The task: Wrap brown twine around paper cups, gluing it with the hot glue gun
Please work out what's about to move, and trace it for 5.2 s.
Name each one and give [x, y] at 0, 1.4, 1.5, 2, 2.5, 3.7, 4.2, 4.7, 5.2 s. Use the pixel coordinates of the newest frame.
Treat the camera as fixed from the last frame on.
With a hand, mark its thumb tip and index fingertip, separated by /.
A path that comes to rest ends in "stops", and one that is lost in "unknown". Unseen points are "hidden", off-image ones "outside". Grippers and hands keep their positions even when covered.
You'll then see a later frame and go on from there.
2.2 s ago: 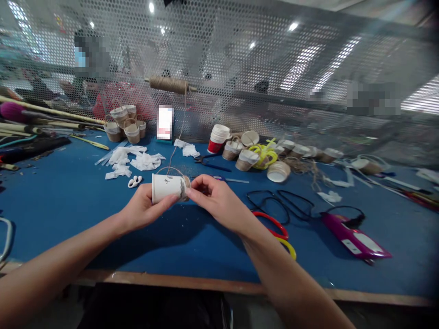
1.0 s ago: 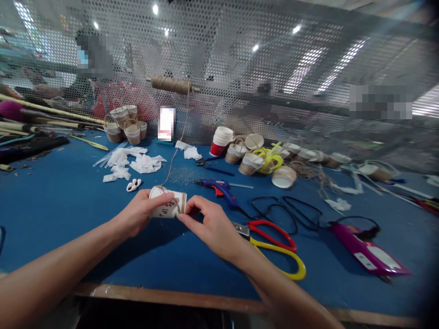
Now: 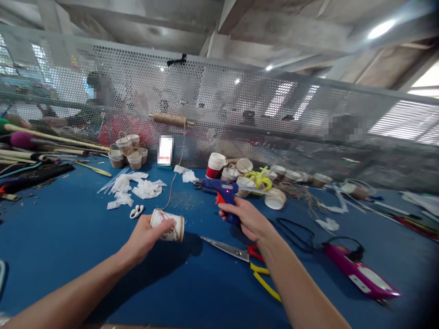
white printed paper cup: [168, 226] [163, 217] [163, 218] [163, 219] [164, 217] [167, 220] [167, 219] [169, 224] [167, 220]
blue hot glue gun: [223, 190] [212, 233] [212, 233] [212, 234] [214, 232] [220, 229] stops
left hand: [177, 221]/[175, 226] [170, 214]/[171, 215] [170, 214]/[172, 215] [170, 214]/[171, 216] [171, 217]/[172, 218] [172, 227]/[175, 233] [172, 229]/[175, 231] [173, 235]/[175, 240] [172, 231]/[174, 233]
right hand: [217, 203]/[218, 204] [206, 238]/[215, 246] [206, 237]/[215, 245] [208, 237]/[217, 246] [209, 238]/[217, 245] [214, 233]/[216, 240] [213, 235]/[217, 242] [216, 231]/[214, 238] [216, 232]/[215, 239]

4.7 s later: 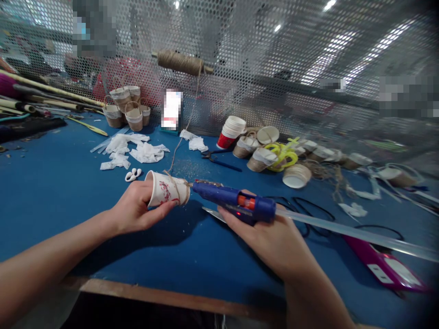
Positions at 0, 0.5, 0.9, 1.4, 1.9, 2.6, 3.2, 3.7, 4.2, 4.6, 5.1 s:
white printed paper cup: [168, 190] [166, 186] [166, 186] [164, 186] [163, 185] [164, 186] [165, 188] [166, 189] [170, 194] [167, 190] [172, 199]
blue hot glue gun: [236, 201] [236, 202] [232, 204] [227, 208] [224, 210] [235, 207] [237, 204] [236, 203] [234, 200] [237, 171] [221, 182]
left hand: [171, 203]/[174, 209] [170, 199]/[173, 201] [173, 193]/[174, 198] [172, 189]/[174, 189] [171, 186]/[173, 186] [172, 194]/[173, 199] [172, 198]/[176, 203] [171, 201]/[171, 206] [174, 207]/[177, 212] [174, 199]/[171, 204] [176, 211]/[173, 217]
right hand: [226, 204]/[222, 211] [226, 205]/[222, 213] [221, 208]/[227, 218] [220, 214]/[228, 223] [220, 216]/[225, 226] [224, 211]/[227, 220] [224, 208]/[223, 214] [224, 206]/[222, 212] [224, 205]/[219, 211] [229, 178]/[235, 184] [214, 179]/[217, 181]

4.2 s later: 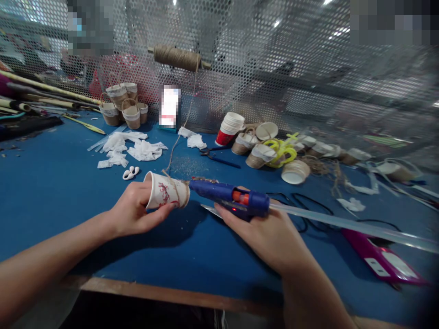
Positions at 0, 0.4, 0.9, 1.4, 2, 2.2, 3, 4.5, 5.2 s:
white printed paper cup: [167, 191] [165, 188] [170, 197] [175, 209] [172, 210] [172, 212] [174, 212] [161, 193] [166, 194]
blue hot glue gun: [232, 196] [236, 168] [220, 178] [226, 180] stops
brown twine strand: [168, 167] [168, 164] [166, 170] [177, 176] [200, 162] [198, 163] [192, 172] [179, 167] [180, 164]
left hand: [172, 205]/[175, 209] [172, 196]/[169, 202] [174, 208]/[171, 215] [177, 224]/[175, 231] [181, 207]/[180, 211] [182, 210]/[181, 214] [180, 227]/[176, 230] [170, 182]/[172, 185] [170, 180]/[174, 189]
right hand: [222, 202]/[217, 208] [228, 175]/[233, 181] [213, 176]/[216, 179] [184, 193]/[186, 192] [203, 183]/[205, 183] [200, 185]/[204, 184] [192, 187]/[195, 187] [175, 203]/[184, 204] [182, 201]/[191, 203]

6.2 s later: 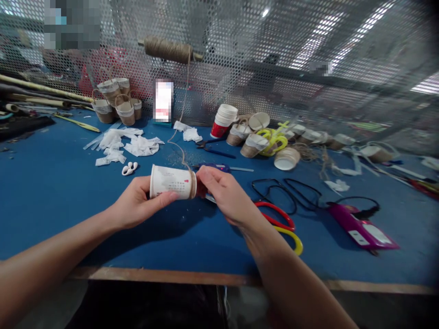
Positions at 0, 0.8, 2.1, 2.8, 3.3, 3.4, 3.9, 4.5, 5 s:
white printed paper cup: [173, 183] [169, 192] [171, 194] [166, 185] stops
blue hot glue gun: [219, 168] [219, 168] [220, 172] [231, 182] [227, 193] [226, 194] [224, 200] [228, 198] [231, 194]
brown twine strand: [182, 154] [173, 167] [161, 166] [162, 160] stops
left hand: [176, 196]/[184, 190] [179, 196]/[181, 197] [180, 190]/[180, 198] [175, 176]/[175, 184] [175, 174]/[175, 183] [174, 174]/[174, 182] [174, 174]/[174, 183] [174, 175]/[178, 184] [176, 180]/[179, 192]
right hand: [197, 167]/[198, 186] [189, 188]/[167, 184] [221, 175]/[230, 182] [212, 195]/[220, 203] [220, 201]/[216, 204] [219, 199]/[218, 205] [218, 206]/[230, 212] [220, 204]/[227, 208] [222, 200]/[229, 206]

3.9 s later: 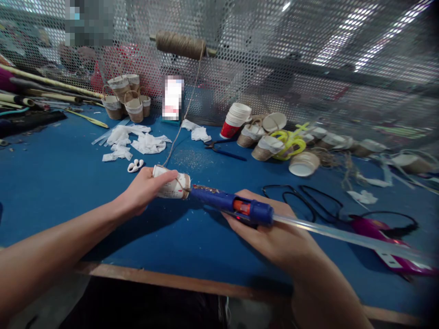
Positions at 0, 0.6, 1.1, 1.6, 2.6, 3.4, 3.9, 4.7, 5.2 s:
blue hot glue gun: [233, 205] [238, 203] [241, 199] [242, 200] [243, 200] [238, 207] [245, 204] [249, 198] [237, 209]
left hand: [180, 174]/[180, 184] [180, 175]/[184, 184] [182, 180]/[185, 193] [183, 182]/[185, 194] [184, 178]/[185, 188] [182, 176]/[184, 185] [184, 180]/[185, 191] [184, 187]/[185, 199] [182, 176]/[183, 185]
right hand: [226, 211]/[238, 218] [228, 209]/[236, 214] [230, 205]/[238, 211] [232, 203]/[229, 210] [235, 203]/[231, 212] [229, 213]/[243, 222] [232, 212]/[243, 218] [237, 204]/[237, 213] [228, 216]/[241, 224]

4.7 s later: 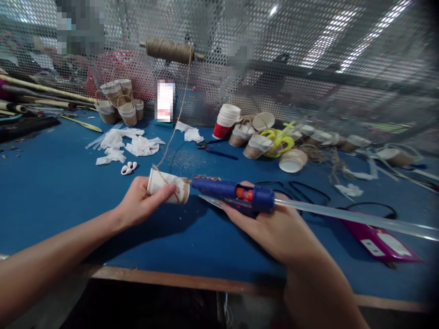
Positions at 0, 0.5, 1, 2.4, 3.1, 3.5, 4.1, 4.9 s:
white printed paper cup: [169, 186] [165, 184] [167, 185] [175, 201] [173, 203] stops
blue hot glue gun: [235, 194] [224, 205] [236, 195] [224, 171] stops
brown twine strand: [162, 161] [161, 161] [160, 161] [163, 170] [195, 156] [191, 157] [187, 162] [184, 167]
left hand: [175, 187]/[176, 198] [173, 176]/[175, 184] [174, 183]/[176, 195] [180, 209]/[167, 223] [183, 195]/[183, 203] [183, 201]/[183, 208] [179, 204]/[181, 211] [176, 202]/[177, 210]
right hand: [225, 201]/[226, 209] [217, 212]/[230, 220] [236, 209]/[218, 205] [184, 179]/[179, 185] [195, 174]/[198, 174] [193, 173]/[195, 175] [189, 177]/[193, 178] [185, 181]/[188, 183]

